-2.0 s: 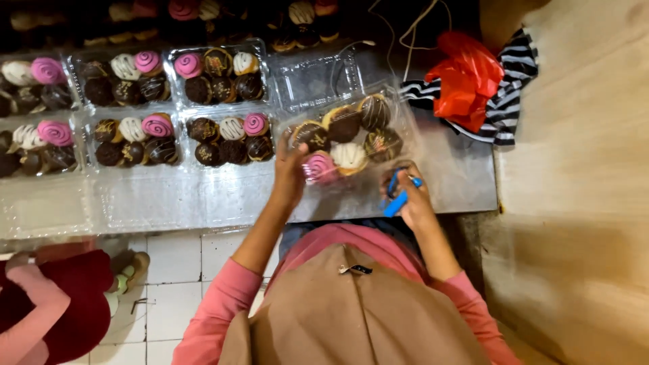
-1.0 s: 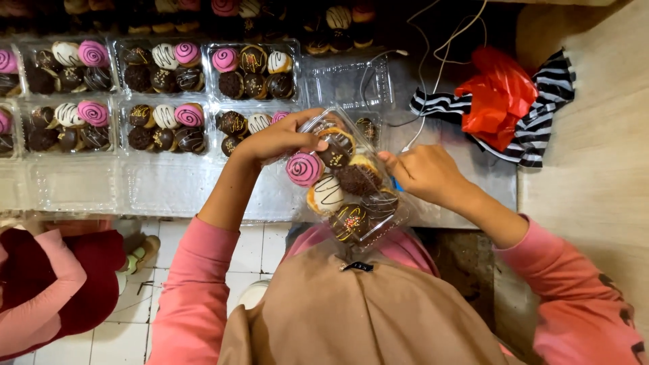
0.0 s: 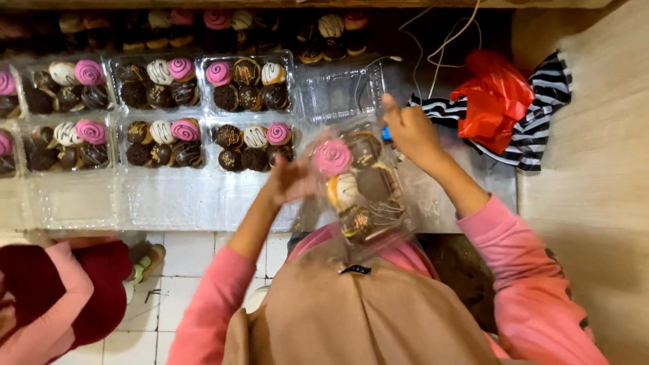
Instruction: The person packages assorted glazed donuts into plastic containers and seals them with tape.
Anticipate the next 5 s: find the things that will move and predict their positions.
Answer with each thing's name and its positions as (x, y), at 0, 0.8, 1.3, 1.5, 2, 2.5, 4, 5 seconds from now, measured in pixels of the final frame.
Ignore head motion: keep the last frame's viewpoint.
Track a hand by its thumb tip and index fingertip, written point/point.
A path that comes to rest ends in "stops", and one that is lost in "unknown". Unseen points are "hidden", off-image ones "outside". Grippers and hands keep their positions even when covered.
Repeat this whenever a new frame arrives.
blue stapler: (387, 133) (399, 186) (500, 216) (511, 222) (490, 163) (378, 158) (420, 134) (378, 170)
clear plastic donut box: (360, 188) (355, 156) (449, 186) (469, 185) (476, 180) stops
clear plastic donut box: (333, 41) (333, 41) (333, 41) (333, 41) (334, 47) (339, 68) (345, 118) (345, 166)
left hand: (284, 155)/(329, 139) (337, 152)/(327, 138) (415, 184)/(399, 149) (415, 173)/(412, 152) (341, 139)/(343, 129) (336, 156)/(341, 146) (357, 145)/(366, 113) (361, 202)/(359, 173)
right hand: (386, 101)/(388, 134) (376, 160)/(386, 147) (477, 193)/(490, 179) (493, 194)/(503, 189) (464, 170)/(475, 154) (377, 163)/(385, 150) (409, 99)/(409, 111) (369, 143)/(384, 172)

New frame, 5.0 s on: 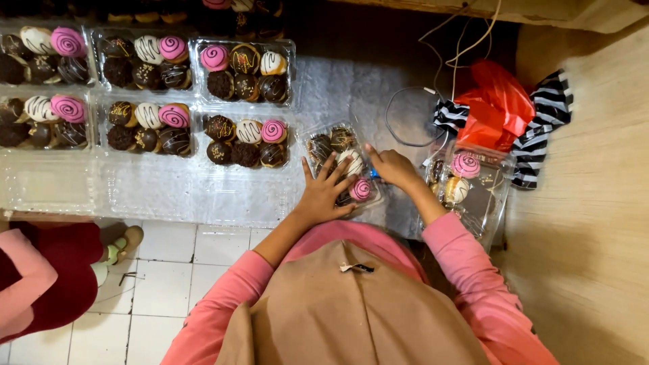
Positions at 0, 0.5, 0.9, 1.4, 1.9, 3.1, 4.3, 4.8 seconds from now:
blue stapler: (374, 173) (371, 173) (364, 137) (369, 138) (402, 133) (364, 173) (364, 131) (395, 142)
clear plastic donut box: (343, 168) (340, 168) (341, 168) (343, 168) (356, 160) (338, 156) (335, 157) (339, 153)
left hand: (356, 207)/(356, 176) (357, 214)/(358, 167) (348, 217)/(358, 170) (349, 215)/(361, 171) (340, 183)/(347, 162) (352, 177)/(339, 146) (350, 181)/(339, 149) (335, 204)/(346, 171)
right hand: (367, 146)/(380, 176) (367, 150)/(379, 173) (362, 107)/(368, 137) (370, 107)/(373, 134) (393, 107)/(407, 130) (363, 145)/(366, 162) (368, 103)/(368, 123) (408, 107)/(387, 129)

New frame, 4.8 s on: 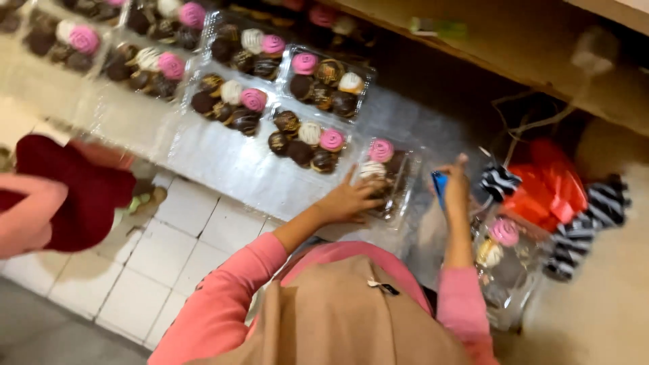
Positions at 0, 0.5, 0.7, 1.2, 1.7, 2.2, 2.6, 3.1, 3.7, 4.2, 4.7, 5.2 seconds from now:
blue stapler: (440, 188) (388, 205) (393, 202) (397, 202) (402, 202) (403, 201) (404, 192) (400, 200) (399, 207) (420, 172) (437, 183) (443, 198)
clear plastic donut box: (386, 178) (397, 155) stops
clear plastic donut box: (306, 142) (306, 142) (308, 140) (311, 139) (307, 156) (317, 169) (337, 159) (350, 167) (359, 174) (372, 193) (397, 157) (363, 168)
left hand: (365, 225)/(386, 198) (289, 214)/(273, 203) (264, 226)/(263, 224) (302, 170)/(303, 169) (308, 163)/(300, 169) (313, 181)/(304, 167) (329, 183)/(318, 161) (341, 195)/(332, 167) (347, 195)/(337, 163) (361, 212)/(358, 180) (326, 183)/(345, 156) (317, 156)/(327, 131)
right hand: (465, 158)/(435, 173) (404, 169)/(371, 169) (408, 169)/(374, 168) (419, 173)/(391, 165) (425, 176)/(403, 174) (427, 163)/(396, 182) (414, 161)/(400, 184) (400, 167)/(403, 192) (405, 178)/(402, 201) (438, 140)/(424, 166) (470, 153)/(441, 168) (471, 161)/(428, 182)

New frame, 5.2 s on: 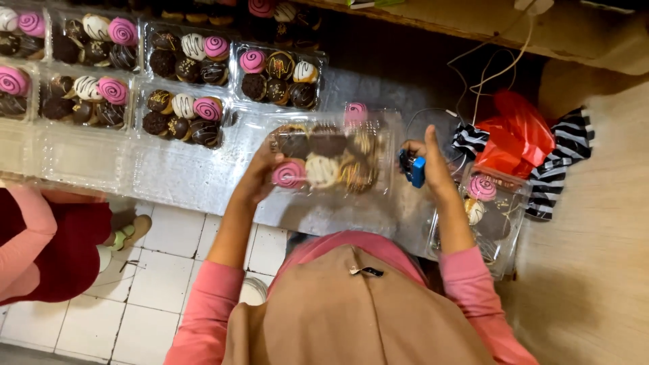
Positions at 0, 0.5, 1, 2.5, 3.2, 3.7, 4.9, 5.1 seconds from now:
blue stapler: (415, 169) (388, 195) (386, 206) (445, 139) (401, 194) (404, 199) (411, 201) (415, 196)
clear plastic donut box: (330, 157) (346, 209) (353, 202) (366, 140) (376, 137) stops
clear plastic donut box: (279, 77) (279, 77) (279, 77) (279, 77) (279, 77) (277, 76) (284, 98) (285, 101)
left hand: (280, 156)/(286, 127) (311, 162)/(332, 137) (327, 162)/(348, 145) (317, 133)/(317, 118) (316, 172)/(315, 170) (275, 145)/(276, 144) (290, 105)/(284, 99) (285, 111)/(276, 103)
right hand: (434, 128)/(399, 157) (375, 167)/(385, 190) (376, 184)/(382, 197) (471, 106)/(433, 127) (409, 154)/(384, 172) (416, 160)/(391, 177) (424, 164)/(396, 185) (436, 162)/(405, 182)

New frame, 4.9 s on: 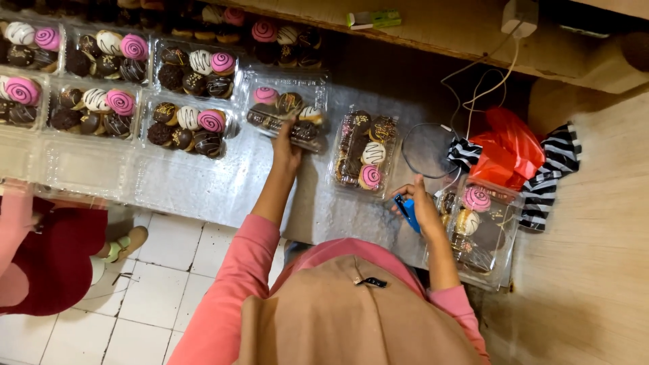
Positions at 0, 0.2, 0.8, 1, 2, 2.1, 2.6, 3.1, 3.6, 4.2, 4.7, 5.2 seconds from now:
blue stapler: (409, 212) (412, 208) (405, 184) (397, 197) (415, 171) (417, 169) (414, 173) (426, 182) (417, 185) (403, 217) (402, 216) (378, 158)
clear plastic donut box: (286, 112) (287, 115) (333, 141) (342, 158) (366, 196) (369, 199) (368, 202) (365, 157) (342, 196) (347, 203) (349, 203) (360, 208)
left hand: (291, 119)/(286, 113) (287, 124)/(278, 117) (324, 171)/(310, 142) (335, 186)/(318, 152) (352, 220)/(346, 174) (354, 224)/(351, 178) (353, 225)/(349, 180) (334, 195)/(317, 153) (306, 175)/(322, 140) (338, 176)/(353, 150) (341, 174)/(355, 150) (350, 176)/(354, 142)
right hand: (421, 176)/(393, 197) (432, 175)/(403, 194) (421, 151)/(394, 180) (396, 164)/(402, 191) (431, 138)/(418, 161) (433, 132)/(418, 164) (429, 142)/(414, 171) (459, 147)/(428, 165) (454, 152)/(405, 182) (389, 192)/(414, 211) (387, 192)/(408, 209) (372, 122)/(379, 150)

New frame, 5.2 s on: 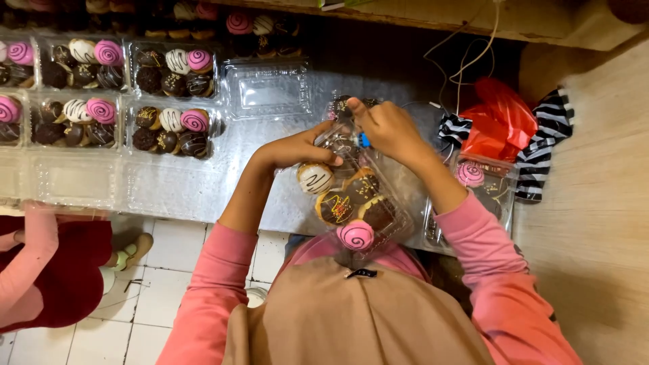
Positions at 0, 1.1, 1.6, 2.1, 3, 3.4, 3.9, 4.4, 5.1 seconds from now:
blue stapler: (364, 140) (455, 152) (398, 181) (396, 201) (400, 180) (403, 183) (398, 187) (365, 208) (322, 183)
clear plastic donut box: (350, 193) (339, 107) (361, 121) (355, 122) (363, 81) stops
clear plastic donut box: (264, 35) (264, 35) (264, 35) (264, 35) (266, 40) (273, 65) (269, 133) (272, 139) (237, 151)
left hand: (336, 161)/(340, 126) (304, 126)/(302, 112) (340, 156)/(323, 148) (313, 155)/(315, 149) (277, 114)/(285, 120) (262, 138)/(265, 142) (245, 188)/(247, 182) (274, 153)/(266, 162) (244, 170)/(237, 149)
right hand: (353, 103)/(365, 133) (502, 108)/(439, 128) (422, 139)/(389, 139) (408, 154)/(386, 165) (425, 141)/(392, 142) (428, 144)/(390, 151) (422, 149)/(385, 157) (375, 166)/(347, 184) (325, 149)/(318, 182)

